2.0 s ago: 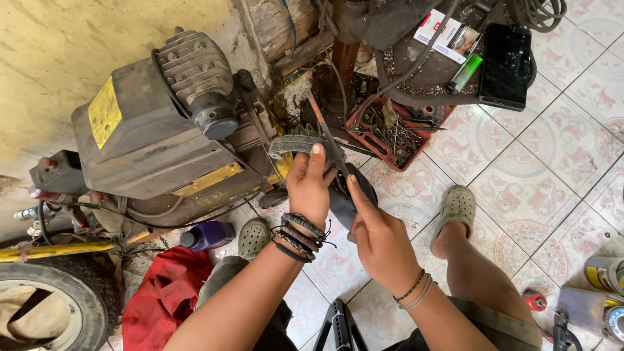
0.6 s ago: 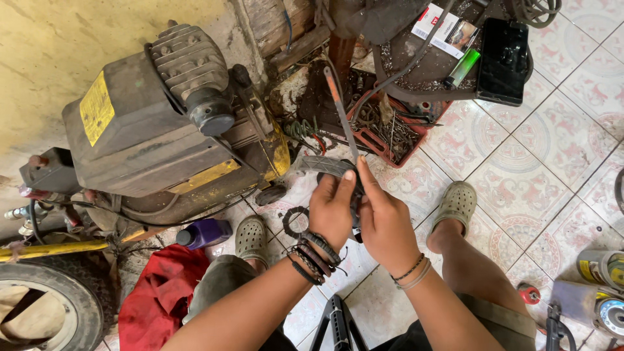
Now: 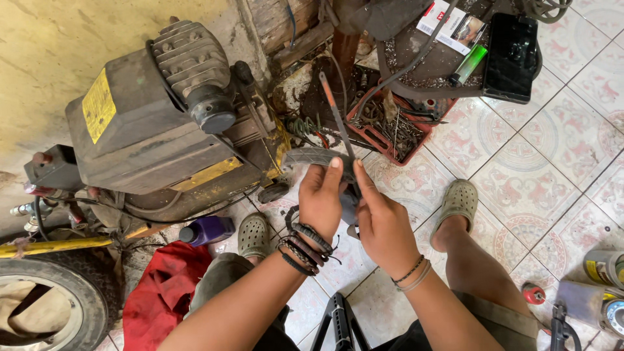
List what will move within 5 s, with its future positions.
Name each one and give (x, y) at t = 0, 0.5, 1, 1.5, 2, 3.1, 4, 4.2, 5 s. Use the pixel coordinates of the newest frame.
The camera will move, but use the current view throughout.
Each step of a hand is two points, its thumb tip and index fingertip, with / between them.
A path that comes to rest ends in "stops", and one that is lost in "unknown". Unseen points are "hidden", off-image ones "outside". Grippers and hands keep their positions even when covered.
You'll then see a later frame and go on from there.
hacksaw blade with orange tip: (339, 122) (374, 115) (336, 125) (325, 138) (321, 138) (326, 132) (327, 130) (322, 133) (322, 133)
curved grey brake shoe: (318, 157) (326, 148) (316, 143) (302, 141) (296, 140) (309, 144) (302, 139) stops
left hand: (337, 163)/(342, 171) (338, 157)/(342, 146) (325, 151)/(335, 159) (314, 144)/(320, 140) (308, 145)/(314, 142) (320, 149)/(319, 172) (314, 143)/(314, 166) (307, 140)/(316, 157) (308, 144)/(313, 163)
right hand: (370, 203)/(358, 164) (388, 195)/(387, 156) (371, 206)/(359, 169) (365, 211)/(346, 175) (362, 215)/(343, 178) (361, 215)/(349, 174) (362, 216)/(350, 174) (361, 217)/(348, 177) (359, 218)/(345, 177)

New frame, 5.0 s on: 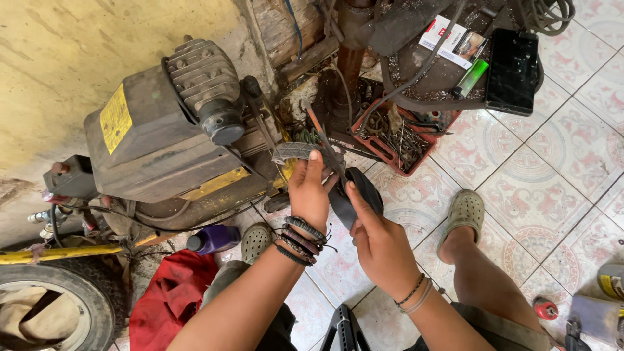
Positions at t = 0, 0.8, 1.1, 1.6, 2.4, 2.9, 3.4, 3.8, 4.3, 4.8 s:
hacksaw blade with orange tip: (328, 144) (343, 135) (331, 143) (337, 140) (331, 146) (331, 145) (331, 141) (337, 136) (331, 142) (329, 142)
curved grey brake shoe: (305, 151) (328, 166) (309, 152) (320, 160) (310, 157) (310, 154) (312, 157) (323, 165) (314, 162) (310, 156)
left hand: (315, 154)/(319, 173) (345, 172)/(339, 195) (320, 155)/(322, 176) (333, 164)/(343, 172) (321, 163)/(330, 165) (321, 157)/(315, 181) (325, 164)/(333, 164) (337, 169)/(334, 192) (328, 166)/(326, 188) (323, 159)/(317, 185)
right hand: (364, 227)/(350, 187) (374, 220)/(364, 175) (368, 228)/(354, 186) (373, 220)/(357, 180) (368, 223)/(351, 184) (366, 228)/(351, 186) (365, 223)/(350, 184) (369, 221)/(357, 177) (363, 225)/(352, 183) (363, 226)/(351, 183)

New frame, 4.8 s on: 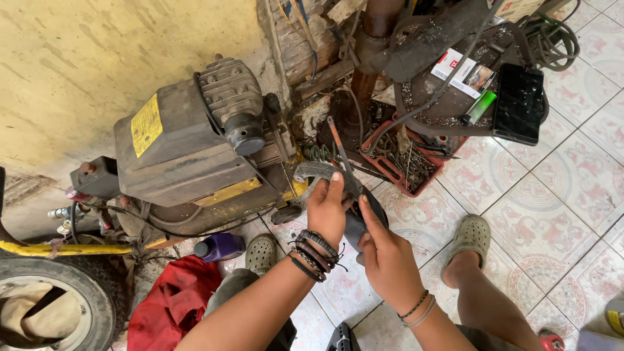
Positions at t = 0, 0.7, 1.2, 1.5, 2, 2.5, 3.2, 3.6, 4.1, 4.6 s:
hacksaw blade with orange tip: (344, 159) (347, 158) (339, 160) (348, 155) (355, 152) (349, 152) (351, 154) (345, 159) (349, 159) (351, 156)
curved grey brake shoe: (325, 172) (327, 173) (318, 166) (327, 171) (337, 180) (334, 182) (335, 182) (325, 173) (331, 176) (332, 174)
left hand: (337, 175)/(329, 199) (342, 177)/(335, 199) (328, 169)/(334, 185) (340, 175)/(338, 199) (354, 186)/(341, 210) (350, 188)/(339, 212) (350, 187)/(339, 211) (338, 177)/(331, 201) (345, 181)/(337, 205) (347, 182)/(353, 190)

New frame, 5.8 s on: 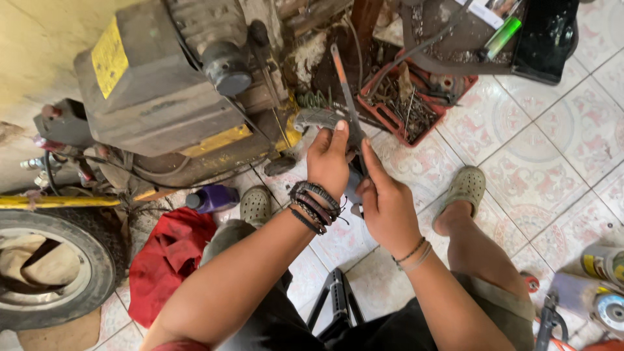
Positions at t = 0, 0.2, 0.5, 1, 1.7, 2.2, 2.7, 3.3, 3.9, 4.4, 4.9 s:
curved grey brake shoe: (328, 119) (322, 117) (336, 127) (342, 134) (334, 129) (337, 135) (332, 128) (326, 122) (323, 119) (311, 111) (321, 116)
left hand: (341, 128)/(348, 142) (336, 124)/(343, 140) (352, 136)/(357, 153) (357, 143)/(360, 162) (352, 137)/(355, 157) (351, 147)/(354, 162) (346, 140)/(353, 154) (344, 127)/(350, 137) (340, 127)/(346, 138) (327, 116)/(330, 118) (336, 123)/(344, 136)

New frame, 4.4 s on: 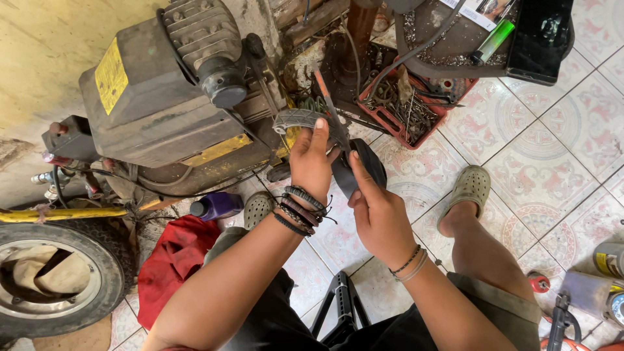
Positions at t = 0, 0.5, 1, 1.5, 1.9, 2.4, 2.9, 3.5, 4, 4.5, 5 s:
hacksaw blade with orange tip: (333, 113) (338, 105) (344, 103) (347, 99) (333, 113) (335, 114) (342, 107) (342, 104) (352, 99) (350, 100) (342, 104)
curved grey brake shoe: (308, 119) (318, 123) (327, 129) (333, 138) (311, 123) (311, 121) (322, 125) (323, 127) (336, 136) (333, 136) (321, 125)
left hand: (324, 123)/(328, 125) (333, 130)/(342, 143) (343, 139)/(350, 143) (349, 150)/(355, 160) (327, 130)/(332, 130) (328, 127)/(330, 126) (337, 133)/(345, 147) (341, 133)/(348, 141) (354, 146)/(358, 163) (350, 146)/(354, 166) (336, 132)/(345, 141)
right hand: (363, 195)/(354, 157) (369, 190)/(358, 153) (373, 189)/(363, 149) (376, 185)/(366, 145) (366, 196)/(353, 159) (366, 195)/(354, 158) (370, 190)/(360, 153) (370, 191)/(361, 151) (378, 184)/(368, 144) (376, 184)/(366, 146) (370, 188)/(361, 150)

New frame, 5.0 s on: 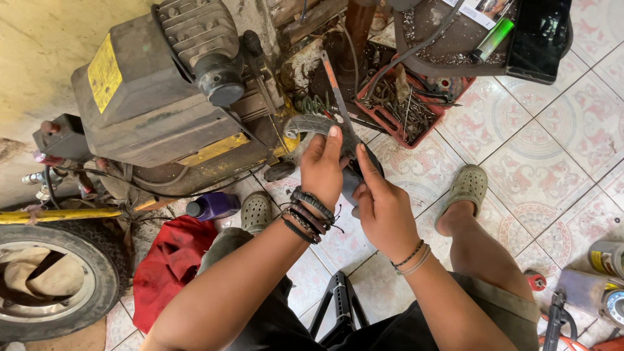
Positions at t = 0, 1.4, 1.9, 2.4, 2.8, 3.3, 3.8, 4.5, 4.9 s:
curved grey brake shoe: (320, 124) (323, 127) (330, 133) (323, 128) (307, 116) (317, 122) (335, 136) (315, 122) (327, 134)
left hand: (335, 131)/(343, 141) (339, 136)/(344, 141) (346, 146)/(352, 156) (340, 136)/(346, 141) (324, 122)/(321, 125) (336, 126)/(341, 132) (352, 149)/(356, 163) (332, 126)/(329, 150) (344, 143)/(350, 154)

